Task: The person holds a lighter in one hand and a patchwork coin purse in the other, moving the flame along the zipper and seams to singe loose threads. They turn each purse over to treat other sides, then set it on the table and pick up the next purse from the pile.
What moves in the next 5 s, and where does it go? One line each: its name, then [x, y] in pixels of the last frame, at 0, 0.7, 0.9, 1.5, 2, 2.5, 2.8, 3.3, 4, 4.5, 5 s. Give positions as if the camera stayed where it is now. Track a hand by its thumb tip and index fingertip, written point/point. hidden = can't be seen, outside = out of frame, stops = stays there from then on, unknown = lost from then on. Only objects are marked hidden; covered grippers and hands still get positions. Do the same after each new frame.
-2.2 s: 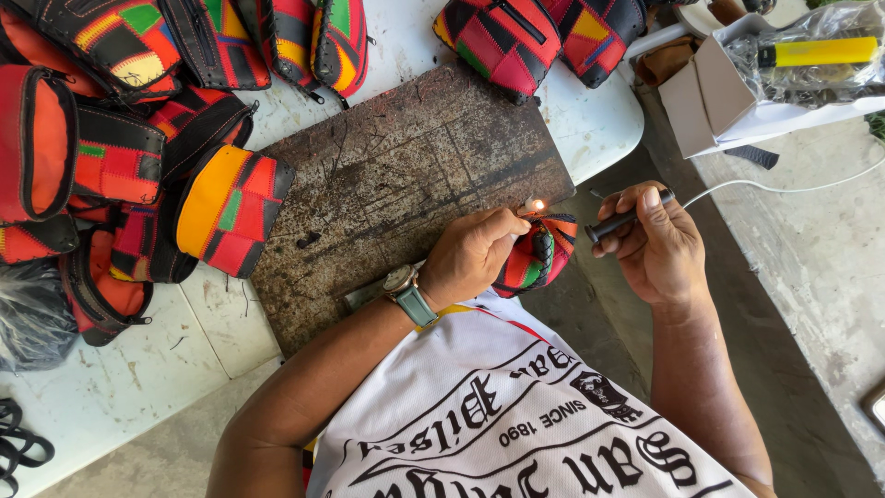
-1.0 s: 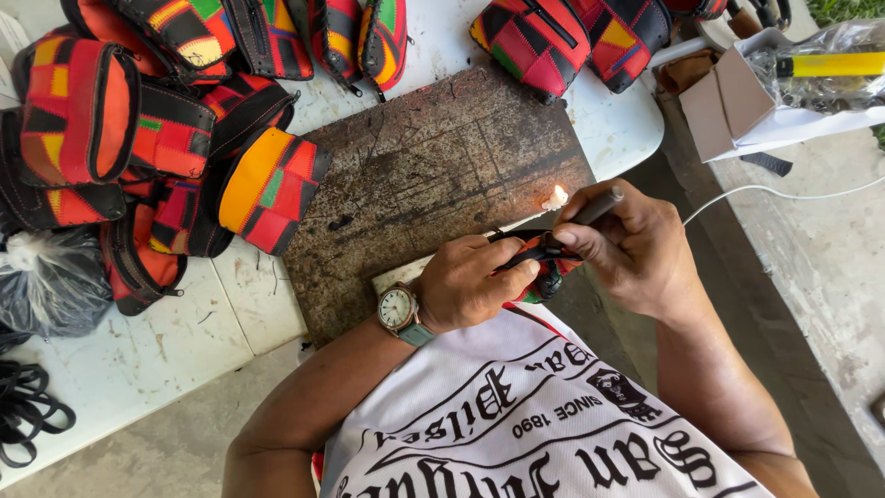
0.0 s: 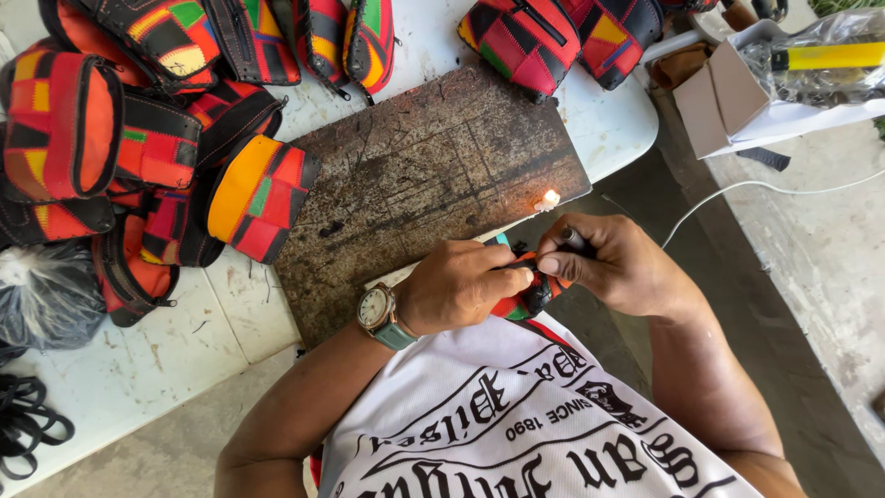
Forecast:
patchwork coin purse with green end: [532, 286] [550, 255] [546, 255] [545, 254] [546, 254] [548, 253] [548, 254] [550, 253] [533, 255] [434, 250] [399, 188]
dark metal rod tool: [575, 243] [656, 224] [653, 220] [656, 218] [656, 216] [654, 217] [652, 218] [651, 219] [616, 230] [497, 216] [571, 137]
left hand: [515, 283]/[527, 279] [535, 225]/[538, 223] [531, 221]/[534, 220] [530, 222]/[536, 220] [532, 221]/[534, 221] [533, 221]/[535, 221] [532, 221]/[536, 219] [533, 220]/[539, 218] [523, 277]/[531, 263] [441, 274]/[446, 264] [395, 221]/[401, 221]
right hand: [542, 264]/[545, 264] [647, 201]/[626, 210] [649, 200]/[626, 208] [657, 199]/[632, 205] [670, 198]/[640, 204] [666, 201]/[639, 208] [664, 201]/[637, 209] [663, 204]/[637, 212] [585, 236]/[595, 225] [472, 231]/[484, 223] [564, 128]/[569, 133]

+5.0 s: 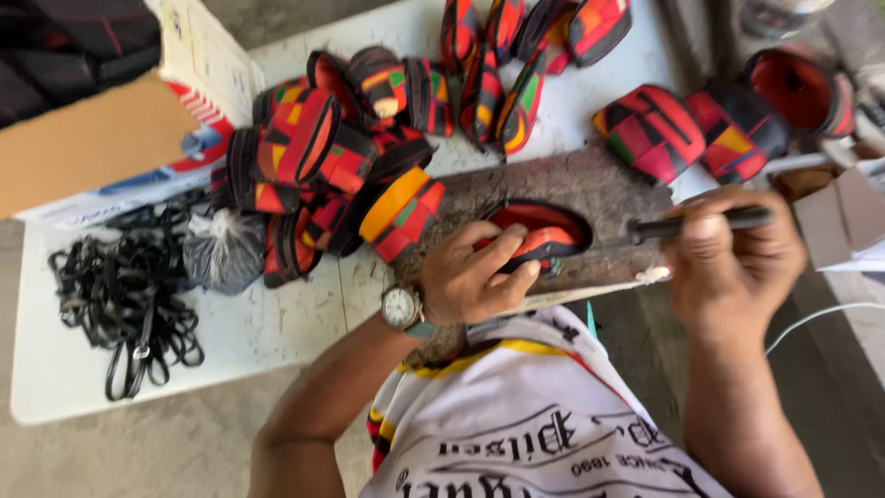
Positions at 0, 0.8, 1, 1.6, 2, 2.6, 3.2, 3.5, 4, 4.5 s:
patchwork coin purse with green end: [536, 235] [546, 331] [538, 341] [516, 278] [569, 138] [566, 112] [559, 120] stops
red patchwork coin purse with front zipper: [651, 133] [651, 133] [651, 133] [651, 133] [651, 133] [650, 133] [539, 191] [523, 210] [503, 286] [501, 289]
dark metal rod tool: [698, 224] hidden hidden [584, 272] [659, 276] [639, 237] [620, 201] [603, 227] [549, 251] [545, 252]
left hand: [519, 263]/[532, 261] [511, 299]/[523, 272] [506, 314]/[526, 298] [461, 305]/[451, 221] [569, 161]/[546, 90] [584, 102]/[546, 43] [513, 159]/[513, 146] [489, 181]/[509, 179] [511, 266]/[495, 267] [487, 285]/[475, 277]
right hand: [694, 215]/[695, 221] [604, 344]/[568, 312] [595, 340]/[579, 327] [573, 264]/[571, 283] [625, 274]/[620, 239] [647, 151]/[685, 136] [659, 152]/[589, 181] [561, 250]/[576, 228] [523, 271]/[528, 263] [513, 282]/[530, 269]

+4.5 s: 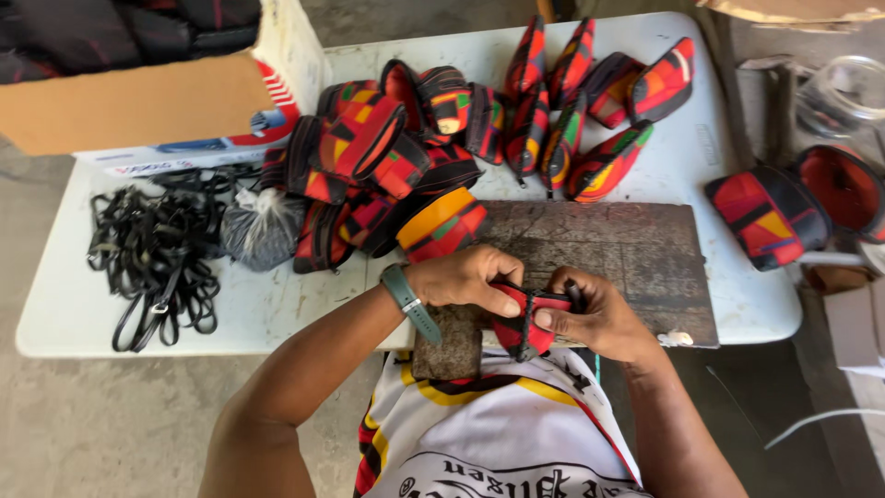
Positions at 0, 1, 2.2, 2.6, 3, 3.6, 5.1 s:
red patchwork coin purse with front zipper: [526, 321] [523, 312] [655, 412] [670, 401] [671, 397] [671, 397] [633, 380]
dark metal rod tool: [574, 295] [583, 299] [724, 443] [744, 431] [746, 423] [750, 422] [687, 421]
left hand: [514, 315]/[502, 304] [502, 281]/[504, 271] [634, 399]/[653, 389] [655, 393]/[663, 377] [655, 390]/[662, 371] [659, 386]/[666, 368] [601, 425]/[618, 423]
right hand: [537, 317]/[555, 308] [545, 305]/[560, 304] [677, 417]/[701, 429] [692, 401]/[727, 419] [692, 396]/[729, 413] [695, 395]/[731, 413] [681, 412]/[689, 397]

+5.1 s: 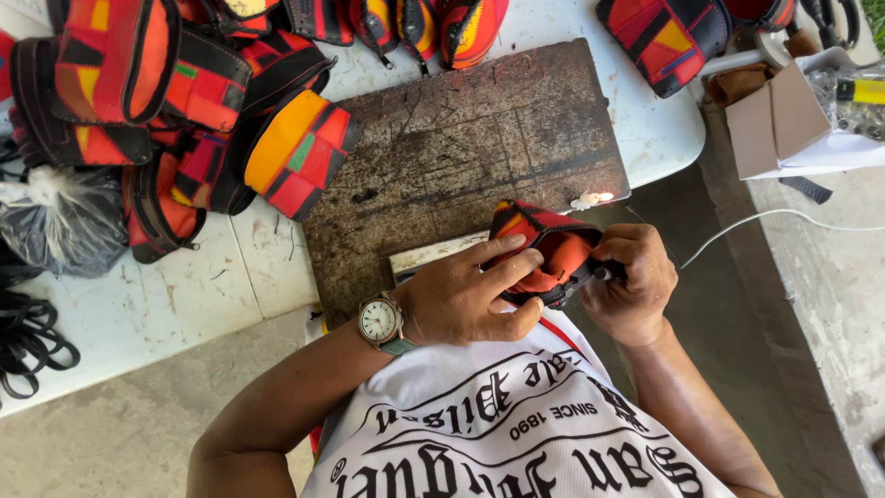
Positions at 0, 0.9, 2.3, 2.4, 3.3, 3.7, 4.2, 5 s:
red patchwork coin purse with front zipper: [545, 253] [521, 240] [478, 233] [472, 248] [549, 247] [575, 254] [574, 270] [582, 262]
dark metal rod tool: [606, 271] [580, 260] [552, 212] [548, 215] [610, 269] [631, 271] [621, 254] [636, 256]
left hand: [526, 305]/[538, 301] [515, 310]/[523, 304] [453, 220]/[468, 180] [454, 224]/[474, 199] [522, 254]/[497, 209] [562, 264]/[549, 246] [577, 241]/[560, 234] [580, 261]/[570, 240]
right hand: [600, 263]/[603, 249] [579, 245]/[579, 239] [514, 214]/[518, 219] [509, 219]/[515, 225] [556, 272]/[565, 245] [592, 268]/[598, 243] [592, 244]/[598, 240] [603, 251]/[612, 249]

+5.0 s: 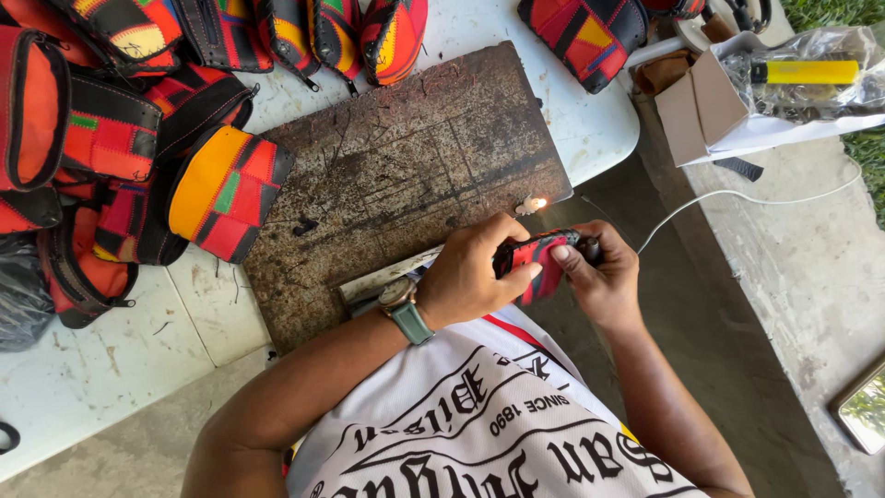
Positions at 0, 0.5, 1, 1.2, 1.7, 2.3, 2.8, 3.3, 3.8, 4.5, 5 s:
red patchwork coin purse with front zipper: [536, 263] [416, 250] [394, 240] [396, 255] [397, 224] [502, 275] [436, 268] [437, 279] [347, 136] [361, 162] [344, 152]
dark metal rod tool: [589, 249] [546, 236] [483, 217] [498, 227] [531, 248] [565, 268] [508, 324] [494, 220] [443, 197] [446, 185] [461, 201]
left hand: [531, 264]/[519, 244] [382, 189]/[376, 186] [396, 253]/[405, 227] [391, 257]/[402, 242] [393, 184]/[372, 187] [481, 287]/[489, 281] [436, 307]/[432, 307] [407, 274]/[428, 248] [290, 144]/[298, 115] [340, 187]/[344, 166] [339, 175]/[304, 119]
right hand: [557, 248]/[566, 244] [459, 317]/[444, 233] [479, 237]/[436, 184] [411, 267]/[397, 217] [412, 191]/[431, 187] [519, 267]/[545, 262] [461, 276]/[468, 285] [457, 227]/[464, 229] [491, 145]/[412, 155] [426, 178]/[409, 166] [491, 149]/[425, 170]

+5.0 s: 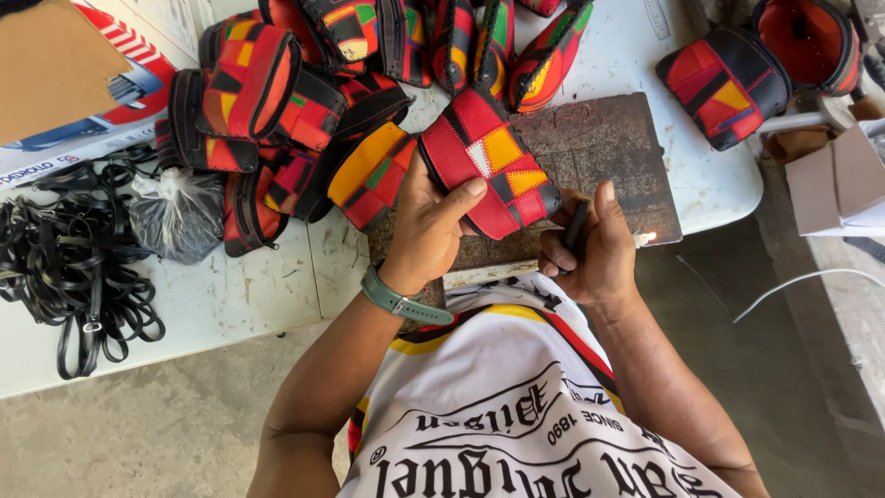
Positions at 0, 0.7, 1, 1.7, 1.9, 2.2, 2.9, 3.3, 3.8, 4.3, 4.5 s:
red patchwork coin purse with front zipper: [488, 163] [504, 204] [539, 275] [542, 296] [543, 296] [546, 300] [541, 286] [561, 309] [610, 335] [649, 325] [654, 325]
dark metal rod tool: [574, 228] [582, 240] [610, 286] [594, 291] [589, 289] [617, 285] [615, 275] [632, 285] [673, 307] [709, 297] [711, 294]
left hand: [481, 182]/[462, 132] [482, 201]/[489, 167] [510, 256]/[503, 272] [542, 273]/[534, 263] [547, 270]/[542, 251] [540, 274]/[545, 258] [541, 259]/[536, 224] [550, 273]/[542, 238] [608, 288]/[588, 266] [647, 274]/[618, 217] [650, 272]/[621, 217]
right hand: [616, 185]/[544, 195] [535, 258]/[562, 189] [555, 287]/[568, 262] [541, 293]/[562, 280] [538, 294]/[558, 278] [569, 298]/[577, 292] [569, 276]/[571, 253] [587, 281]/[597, 242] [633, 294]/[638, 285] [673, 280]/[669, 280] [676, 277]/[673, 278]

